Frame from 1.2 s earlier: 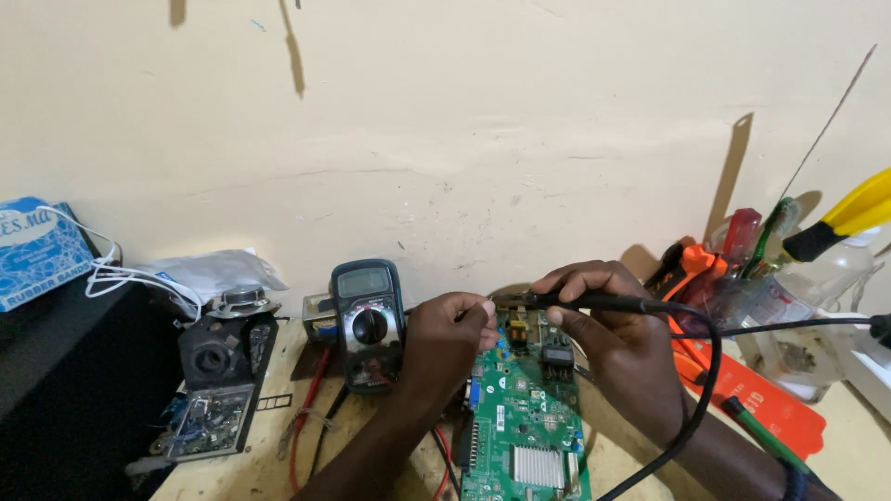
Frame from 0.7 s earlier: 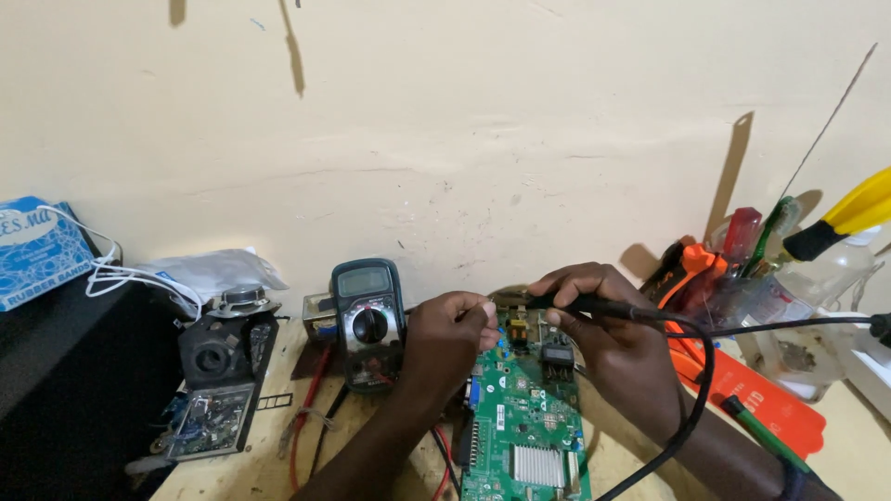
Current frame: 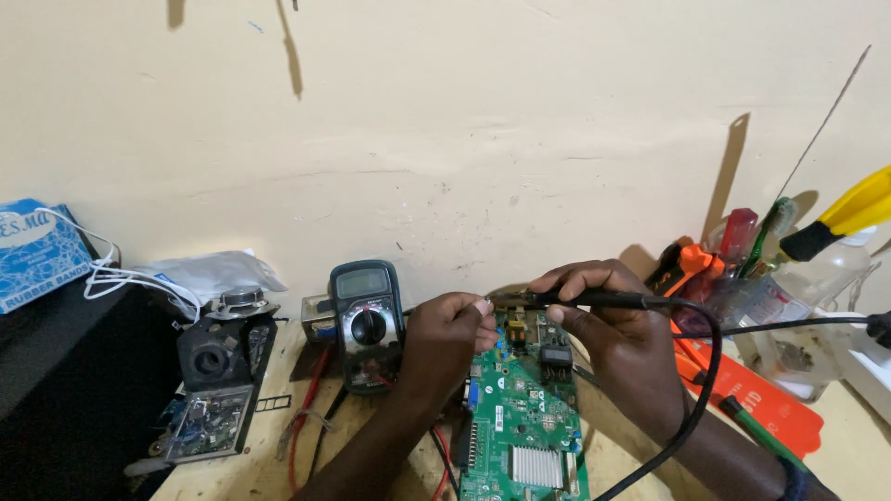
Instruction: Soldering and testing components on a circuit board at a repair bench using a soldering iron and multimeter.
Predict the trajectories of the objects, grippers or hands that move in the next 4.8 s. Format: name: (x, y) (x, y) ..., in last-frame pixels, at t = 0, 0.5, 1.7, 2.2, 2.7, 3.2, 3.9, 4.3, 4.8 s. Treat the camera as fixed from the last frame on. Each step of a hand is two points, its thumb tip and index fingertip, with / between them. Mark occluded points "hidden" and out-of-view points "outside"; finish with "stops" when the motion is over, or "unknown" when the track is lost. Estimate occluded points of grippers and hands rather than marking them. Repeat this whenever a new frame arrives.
right hand: (552, 307)/(563, 299) (548, 311)/(558, 306) (547, 314)/(555, 313) (559, 301)/(566, 289) (565, 291)/(587, 278) (551, 303)/(572, 287) (544, 308)/(559, 301) (551, 309)/(557, 302) (552, 307)/(564, 303)

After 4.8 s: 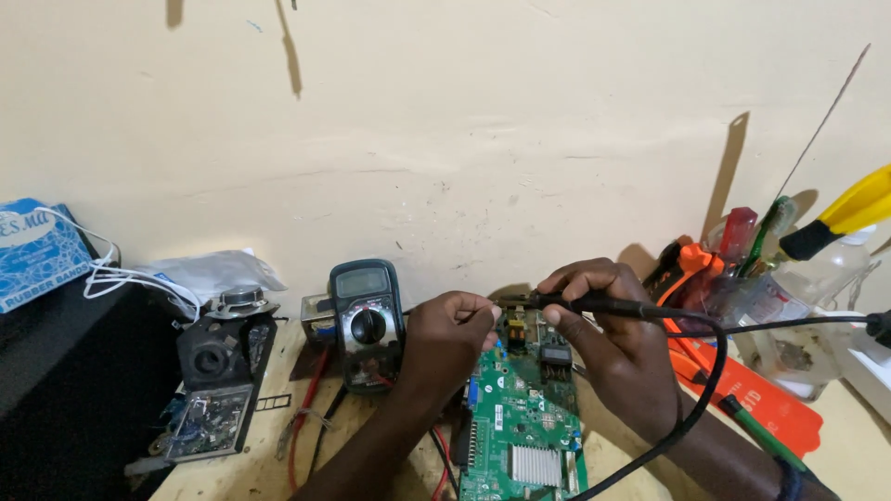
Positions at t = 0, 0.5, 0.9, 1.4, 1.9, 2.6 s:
black corded soldering iron: (585, 303) (584, 302) (578, 309) (585, 303) (578, 311) (538, 212)
left hand: (495, 307)/(497, 311) (495, 308)/(498, 313) (496, 309)/(497, 313) (496, 307)/(497, 312) (496, 308)/(497, 313) (493, 314)/(490, 327)
right hand: (552, 307)/(563, 302) (550, 309)/(564, 300) (548, 310)/(559, 303) (551, 309)/(566, 301) (547, 311)/(558, 304) (489, 219)/(509, 210)

